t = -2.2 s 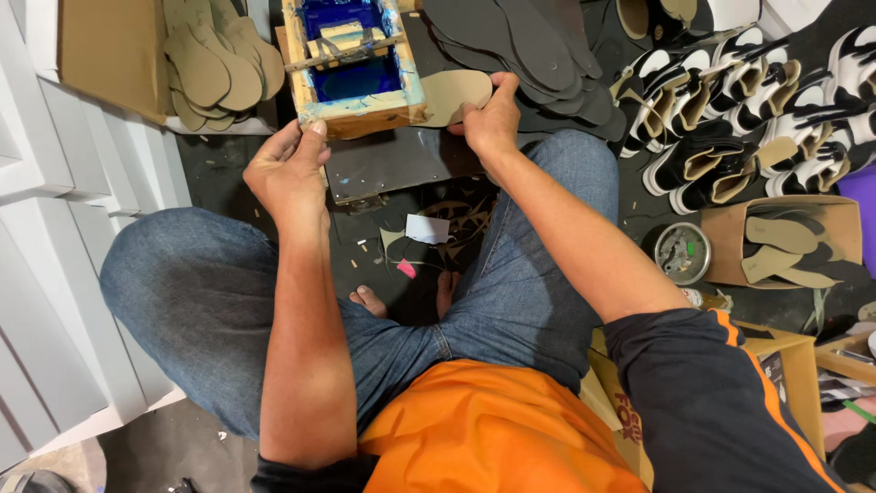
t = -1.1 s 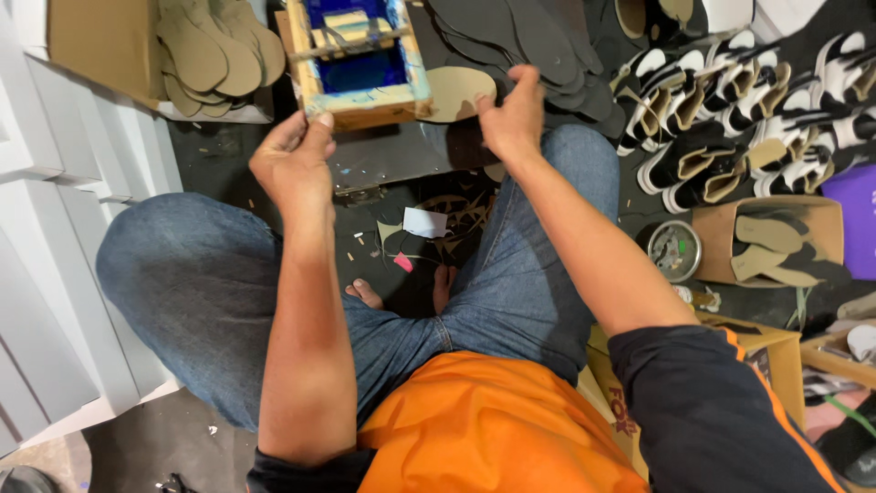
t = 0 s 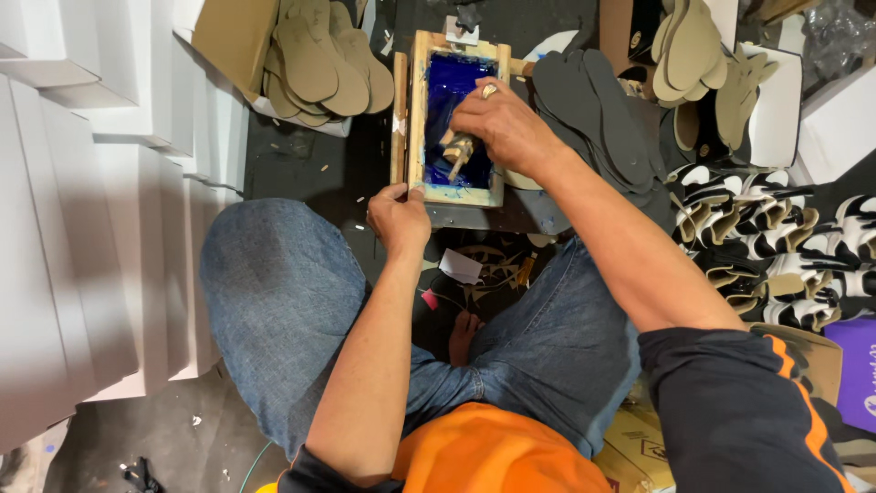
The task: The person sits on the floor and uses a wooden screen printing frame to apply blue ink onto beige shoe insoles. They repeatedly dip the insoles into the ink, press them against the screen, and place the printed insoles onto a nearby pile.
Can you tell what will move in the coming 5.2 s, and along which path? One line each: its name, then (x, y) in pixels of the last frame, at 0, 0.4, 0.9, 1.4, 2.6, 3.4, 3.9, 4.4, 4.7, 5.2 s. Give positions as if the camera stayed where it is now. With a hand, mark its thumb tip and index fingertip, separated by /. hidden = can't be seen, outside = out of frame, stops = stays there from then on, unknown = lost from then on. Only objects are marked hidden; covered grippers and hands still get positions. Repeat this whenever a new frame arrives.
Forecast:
wooden squeegee: (465, 137) (456, 151) (476, 152) (458, 112) (492, 110) stops
beige insole with black back: (520, 177) (520, 177) (520, 177) (520, 177) (587, 161) (782, 90) (741, 115) stops
left hand: (419, 187)/(417, 195) (417, 190)/(418, 197) (416, 187)/(417, 199) (418, 191)/(405, 189) (408, 177)/(396, 175) (403, 180)/(398, 181) (411, 179)/(399, 178) (410, 178)/(396, 177) (414, 179)/(401, 177) (424, 184)/(403, 176)
right hand: (477, 120)/(454, 131) (443, 149)/(446, 158) (471, 140)/(487, 162) (468, 119)/(459, 100) (644, 189)/(643, 178) (776, 178)/(783, 171) (682, 163)/(696, 150) (631, 168)/(632, 155) (618, 183)/(638, 157) (630, 170)/(638, 155)

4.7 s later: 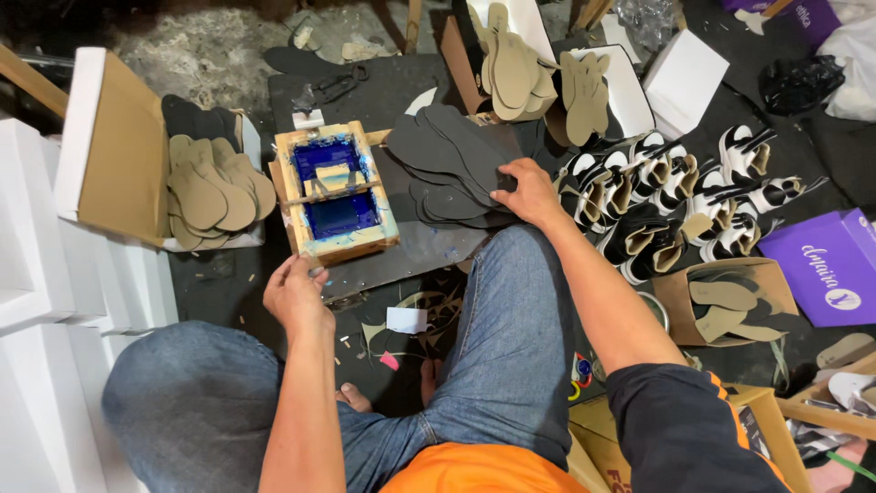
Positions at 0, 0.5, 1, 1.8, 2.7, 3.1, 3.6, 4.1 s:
wooden squeegee: (333, 183) (333, 183) (333, 183) (333, 183) (333, 183) (333, 183) (327, 194) (328, 215)
beige insole with black back: (472, 151) (473, 149) (458, 161) (408, 208) (407, 206) (410, 204) (419, 200) (419, 200)
left hand: (306, 256)/(298, 259) (315, 257)/(298, 257) (311, 247)/(293, 241) (303, 242)/(293, 235) (303, 244)/(292, 236) (308, 246)/(296, 238) (318, 263)/(319, 270) (326, 267)/(316, 269)
right hand: (493, 195)/(500, 169) (497, 182)/(499, 168) (507, 174)/(501, 157) (423, 190)/(411, 186) (420, 189)/(410, 182) (427, 182)/(429, 166) (350, 212)/(323, 178) (350, 217)/(346, 215)

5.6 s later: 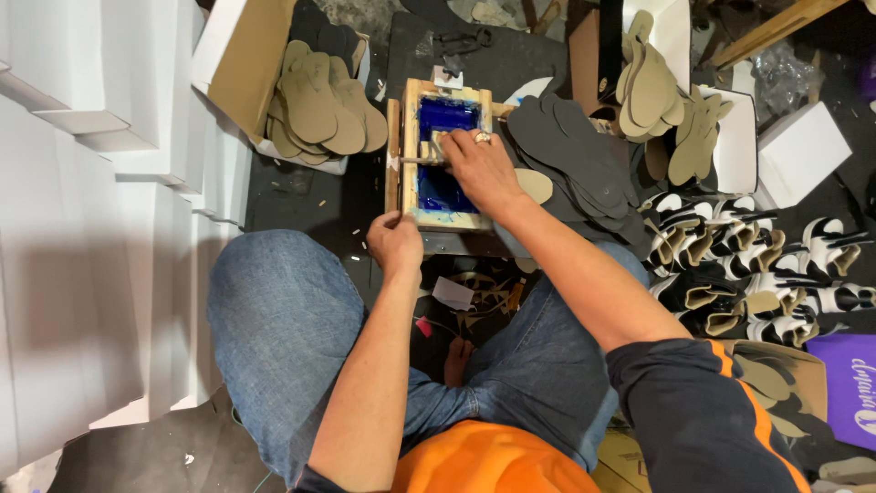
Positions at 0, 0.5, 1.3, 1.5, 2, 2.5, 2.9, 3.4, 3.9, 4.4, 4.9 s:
wooden screen printing frame: (448, 156) (454, 144) (452, 148) (447, 149) (451, 149) (447, 150) (449, 151) (454, 149) (458, 140) (466, 136) (466, 138)
wooden squeegee: (441, 151) (461, 136) stops
beige insole with black back: (530, 186) (513, 191) (589, 184) (610, 175) (792, 121) (751, 143) stops
beige insole with black back: hidden hidden hidden hidden (567, 156) (561, 143) (558, 119) (576, 182) (564, 180) (536, 188) (540, 196)
left hand: (411, 214)/(401, 213) (407, 191)/(399, 192) (399, 199)/(391, 198) (395, 201)/(386, 201) (399, 200)/(395, 199) (394, 202)/(386, 201) (397, 203)/(391, 203) (402, 200)/(395, 201) (421, 192)/(398, 184) (420, 186)/(405, 178) (421, 186)/(404, 182)
right hand: (448, 168)/(444, 141) (523, 206)/(531, 175) (621, 219)/(622, 212) (635, 210)/(637, 204) (755, 176)/(757, 183) (559, 177)/(576, 149) (575, 141)/(581, 147) (595, 192)/(592, 204) (611, 180)/(624, 165) (540, 187)/(546, 186) (538, 195)/(542, 192)

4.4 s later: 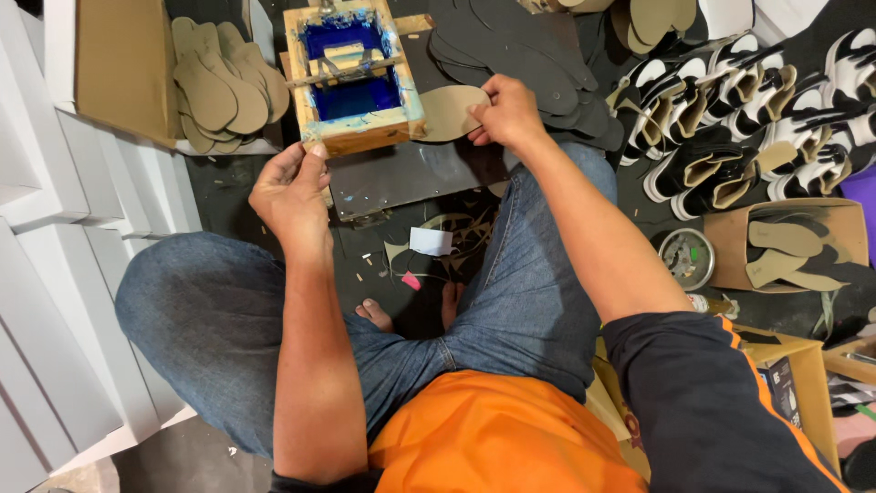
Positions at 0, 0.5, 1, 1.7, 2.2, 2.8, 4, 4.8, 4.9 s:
wooden screen printing frame: (352, 75) (353, 77) (352, 80) (357, 100) stops
wooden squeegee: (345, 63) (345, 63) (345, 63) (348, 102) (342, 101) (349, 139) (353, 81) stops
beige insole with black back: (449, 112) (449, 121) (447, 121) (395, 132) (395, 132) (395, 132) (395, 132) (516, 88) (528, 89)
left hand: (317, 149)/(305, 144) (318, 149)/(305, 148) (318, 149)/(306, 148) (337, 181)/(334, 183) (342, 182)/(333, 186) (347, 182)/(339, 186) (334, 174)/(326, 177) (306, 165)/(309, 174) (309, 166)/(311, 175)
right hand: (470, 107)/(476, 104) (471, 117)/(475, 112) (469, 117)/(475, 110) (377, 133)/(352, 93) (368, 106)/(359, 96) (346, 123)/(346, 138) (393, 74)/(389, 48) (581, 103)/(577, 92) (593, 112)/(593, 94)

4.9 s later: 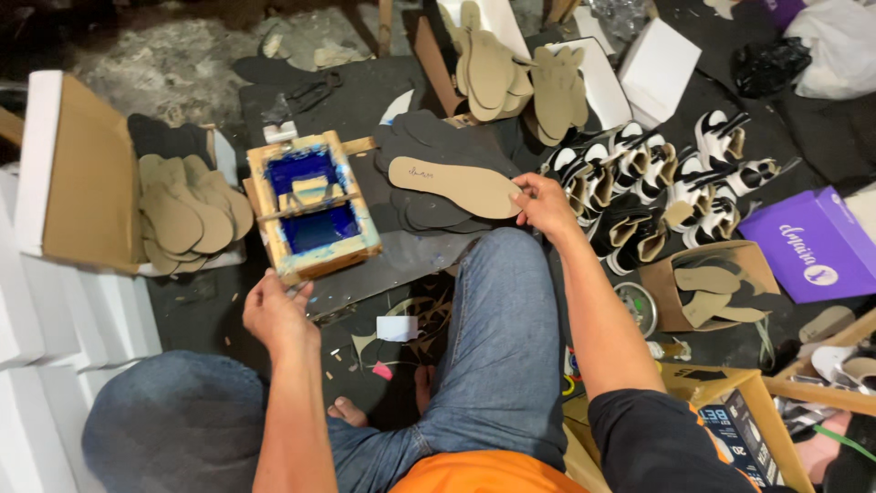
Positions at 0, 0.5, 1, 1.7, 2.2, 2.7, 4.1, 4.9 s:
wooden squeegee: (311, 197) (311, 197) (311, 197) (311, 197) (311, 197) (311, 197) (316, 241) (314, 198)
beige insole with black back: (456, 185) (570, 90) (552, 106) stops
beige insole with black back: hidden hidden (455, 157) (424, 163) (381, 230) (375, 227) (309, 255) (309, 255)
left hand: (270, 270)/(271, 278) (270, 275)/(271, 282) (269, 276)/(270, 283) (272, 270)/(268, 272) (275, 259)/(263, 258) (275, 262)/(255, 267) (309, 286)/(299, 286) (310, 286)/(301, 289)
right hand: (513, 195)/(511, 182) (596, 140)/(601, 133) (456, 182)/(462, 161) (466, 167)/(469, 168) (412, 194)/(396, 196) (385, 198)/(378, 203) (317, 230)/(309, 242) (341, 192)/(308, 194)

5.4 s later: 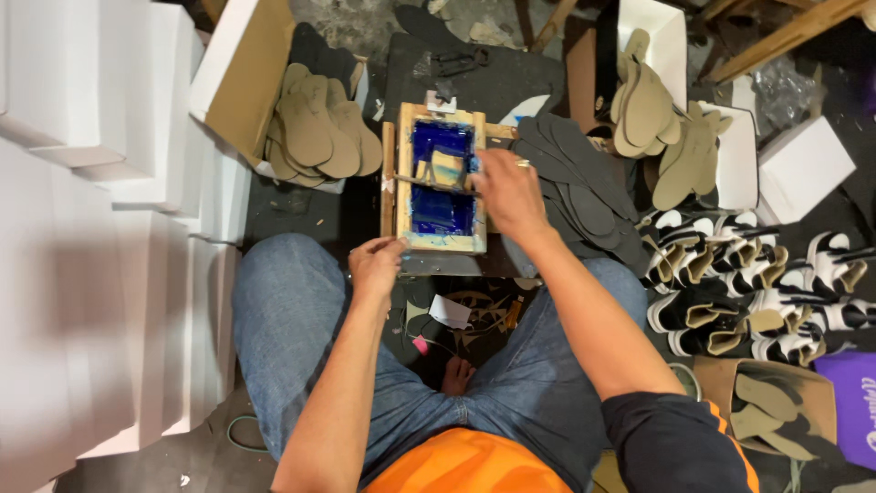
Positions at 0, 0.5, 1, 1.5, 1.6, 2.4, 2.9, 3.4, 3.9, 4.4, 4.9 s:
wooden screen printing frame: (441, 178) (451, 174) (442, 177) (441, 175) (443, 174) (441, 176) (443, 178) (450, 173) (448, 168) (456, 161) (455, 162)
beige insole with black back: (512, 218) (524, 213) (640, 202) (784, 154) (780, 151) (716, 151) stops
beige insole with black back: hidden hidden hidden hidden hidden (606, 147) (555, 183) (541, 185) (536, 188) (500, 211) (496, 211)
left hand: (407, 242)/(398, 240) (404, 233)/(397, 228) (392, 238)/(391, 235) (391, 240)/(389, 236) (395, 240)/(388, 233) (391, 240)/(387, 232) (396, 242)/(390, 235) (404, 235)/(396, 226) (398, 227)/(392, 221) (399, 206)/(396, 205) (399, 210)/(395, 207)
right hand: (471, 176)/(477, 151) (539, 209)/(544, 198) (676, 246)/(674, 244) (765, 215)/(764, 221) (757, 209)/(765, 212) (638, 173)/(639, 172) (563, 186)/(546, 175) (537, 239)/(569, 212) (574, 209)/(572, 197) (524, 192)/(512, 184) (515, 192)/(505, 184)

